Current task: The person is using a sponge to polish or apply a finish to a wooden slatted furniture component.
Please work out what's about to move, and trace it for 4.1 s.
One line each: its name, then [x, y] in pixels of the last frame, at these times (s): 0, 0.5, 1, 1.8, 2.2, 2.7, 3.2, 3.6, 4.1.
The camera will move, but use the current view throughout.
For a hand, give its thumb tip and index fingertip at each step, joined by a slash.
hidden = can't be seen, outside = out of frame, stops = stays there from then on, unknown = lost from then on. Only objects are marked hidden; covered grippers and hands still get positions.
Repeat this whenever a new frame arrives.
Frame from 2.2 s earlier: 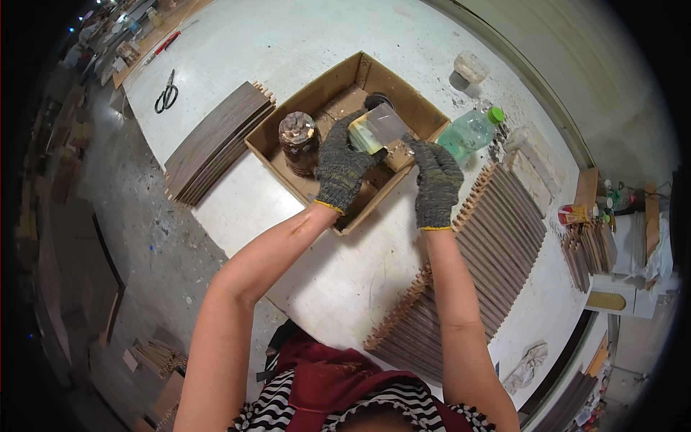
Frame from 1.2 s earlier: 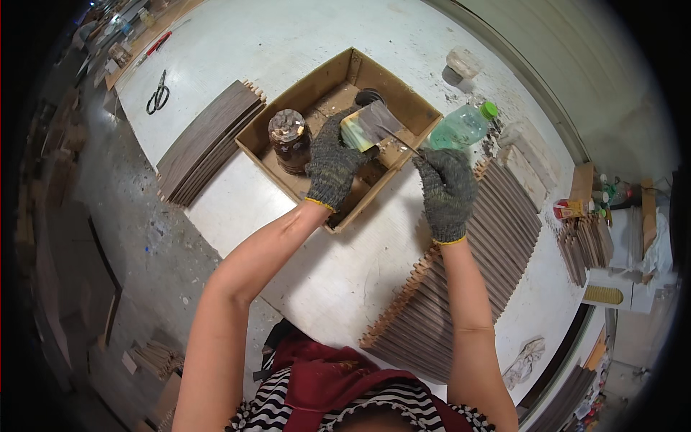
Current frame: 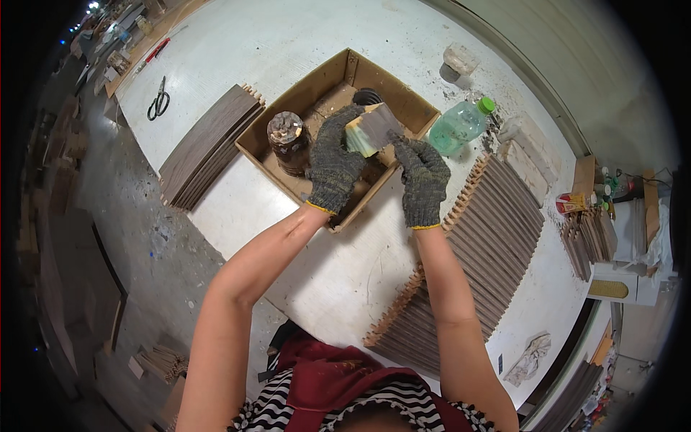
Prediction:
yellow sponge with brown coating: [373, 131] [374, 132] [373, 131] [364, 127] [375, 132] [376, 132] [276, 201] [264, 225] [280, 236]
flat metal spatula: [393, 135] [390, 134] [393, 138] [393, 143] [418, 128] [392, 142] [321, 102] [253, 116] [343, 19]
crusted brown jar: [288, 143] [288, 143] [288, 143] [288, 143] [288, 143] [288, 143] [288, 143] [287, 155] [360, 91]
left hand: [366, 147]/[359, 112] [367, 148]/[361, 115] [378, 153]/[362, 114] [378, 150]/[355, 123] [383, 153]/[366, 115] [382, 155]/[367, 119] [297, 224]/[264, 188] [281, 250]/[254, 214] [294, 259]/[270, 222]
right hand: [399, 145]/[400, 142] [394, 146]/[396, 143] [408, 152]/[408, 147] [417, 171]/[412, 157] [431, 145]/[429, 142] [421, 151]/[420, 148] [363, 119]/[362, 112] [269, 113]/[278, 108] [377, 26]/[382, 25]

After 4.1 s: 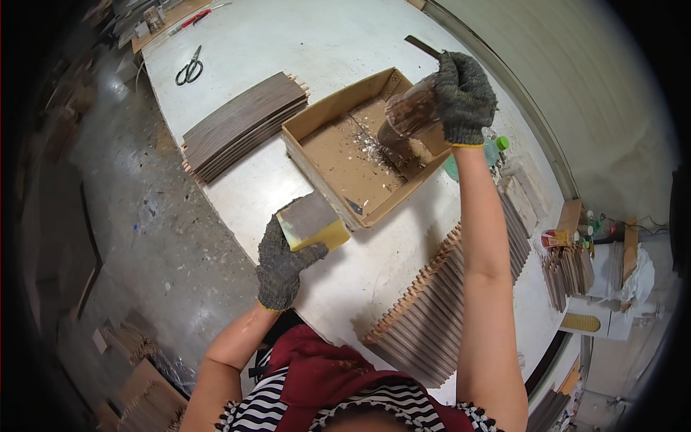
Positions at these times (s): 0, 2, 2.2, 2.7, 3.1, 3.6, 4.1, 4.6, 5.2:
yellow sponge with brown coating: [313, 222] [399, 263] [432, 319] [474, 358] [449, 350] [434, 364] [423, 368] [501, 340] [490, 356]
flat metal spatula: [425, 48] [421, 107] stops
crusted brown jar: [415, 109] [405, 129] stops
left hand: [326, 246]/[303, 208] [389, 270]/[391, 243] [432, 344]/[431, 304] [367, 349]/[358, 309] [375, 343]/[377, 308] [376, 343]/[378, 308] [374, 343]/[377, 307] stops
right hand: [442, 60]/[443, 59] [420, 307]/[432, 268] [417, 334]/[420, 316] [469, 366]/[494, 349] [439, 359]/[466, 341] [426, 369]/[443, 356] [415, 375]/[428, 359] [492, 342]/[515, 334] [480, 358]/[504, 351]

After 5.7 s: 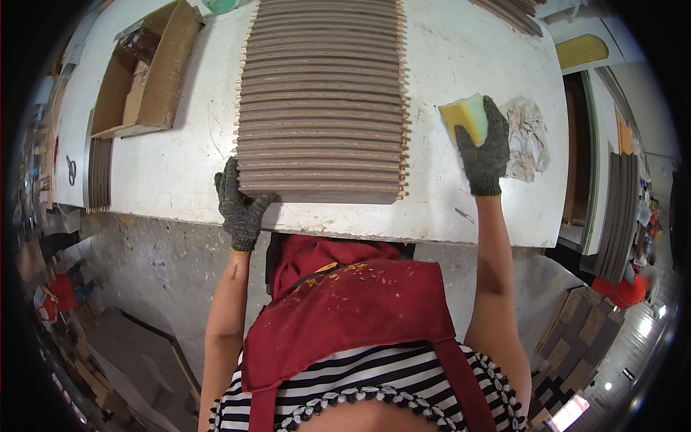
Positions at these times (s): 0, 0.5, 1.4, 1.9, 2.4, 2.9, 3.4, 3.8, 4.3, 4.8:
yellow sponge with brown coating: [464, 120] [456, 144] [464, 168] [295, 181] [281, 189] [291, 136] [266, 126] [287, 61] [261, 60] [329, 38]
left hand: [274, 196]/[233, 162] [275, 195]/[234, 160] [274, 195]/[236, 159] [280, 198]/[237, 167] [275, 195]/[237, 168] [272, 194]/[222, 170] stops
right hand: [448, 126]/[472, 99] [446, 149]/[464, 124] [452, 174]/[479, 150] [310, 191]/[292, 161] [302, 196]/[282, 163] [298, 147]/[291, 107] [270, 146]/[254, 106] [284, 77]/[280, 40] [264, 77]/[256, 43] [327, 52]/[335, 17]

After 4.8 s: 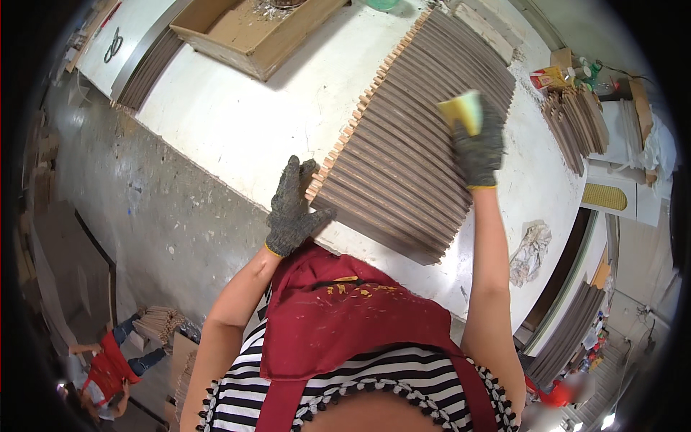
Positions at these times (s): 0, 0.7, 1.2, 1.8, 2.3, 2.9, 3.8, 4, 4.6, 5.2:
yellow sponge with brown coating: [461, 112] [505, 156] [516, 176] [505, 197] [520, 145] [481, 99] [378, 94] [472, 60] [526, 122] [528, 137]
left hand: [335, 213]/[296, 158] [335, 215]/[326, 153] [330, 214]/[322, 154] [328, 212]/[322, 152] [330, 215]/[319, 152] [335, 219]/[328, 159] [341, 225]/[332, 167] [339, 226]/[331, 167] [335, 225]/[326, 165] [331, 222]/[323, 164]
right hand: [452, 122]/[476, 99] [494, 159]/[520, 145] [503, 175]/[529, 162] [490, 201]/[517, 185] [508, 146]/[528, 132] [471, 104]/[491, 87] [386, 108]/[392, 73] [464, 65]/[481, 46] [519, 119]/[539, 109] [517, 137]/[538, 126]

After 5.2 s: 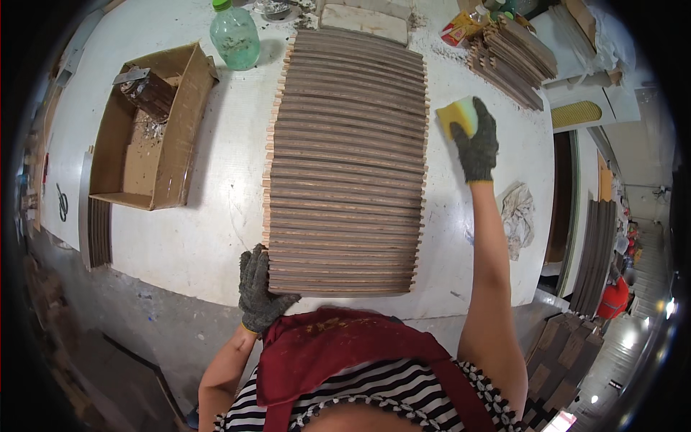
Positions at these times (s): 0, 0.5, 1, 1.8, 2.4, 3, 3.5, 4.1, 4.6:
yellow sponge with brown coating: [458, 118] [463, 145] [353, 97] [296, 102] [306, 146] [336, 184] [344, 224] [317, 270] [438, 170]
left hand: [300, 293]/[266, 253] [300, 292]/[267, 252] [302, 293]/[268, 252] [304, 296]/[271, 254] [304, 296]/[271, 256] [301, 295]/[266, 254] [298, 293]/[265, 251] [299, 292]/[263, 249] [297, 290]/[254, 244]
right hand: [446, 123]/[465, 99] [453, 147]/[472, 125] [356, 114]/[362, 80] [299, 117]/[298, 77] [322, 148]/[321, 108] [352, 187]/[352, 148] [361, 230]/[357, 195] [332, 279]/[320, 252] [442, 176]/[460, 148]

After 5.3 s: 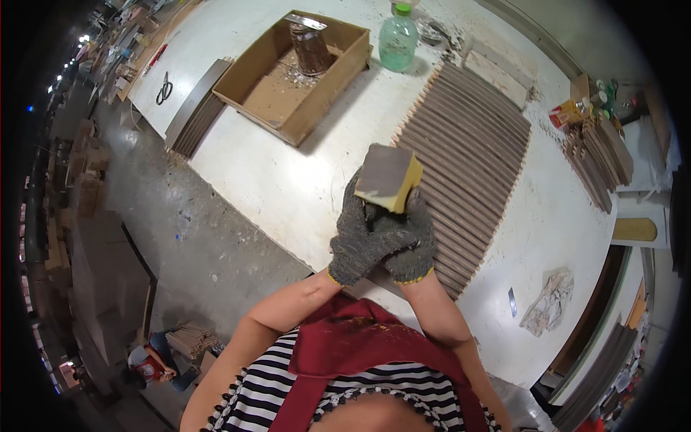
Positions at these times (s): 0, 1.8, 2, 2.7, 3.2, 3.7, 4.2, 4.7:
yellow sponge with brown coating: [389, 178] [256, 141] [253, 142] [308, 78] [316, 83] [318, 85] [316, 76] [323, 57]
flat metal spatula: [306, 22] [277, 35] [276, 59] [324, 25] [325, 46] [327, 42] [329, 38] [342, 35]
crusted brown jar: [310, 49] [271, 69] [272, 84] stops
left hand: [410, 230]/[375, 175] [265, 157]/[245, 139] [262, 157]/[242, 140] [312, 102]/[292, 72] [322, 102]/[298, 73] [322, 105]/[298, 74] [323, 93]/[302, 69] [334, 66]/[312, 64]
right hand: [417, 196]/[384, 181] [271, 59]/[284, 28] [268, 78]/[278, 48] [329, 21]/[334, 21] [324, 42]/[332, 39] [319, 44]/[327, 41] [333, 30]/[345, 30] [352, 35]/[357, 36]

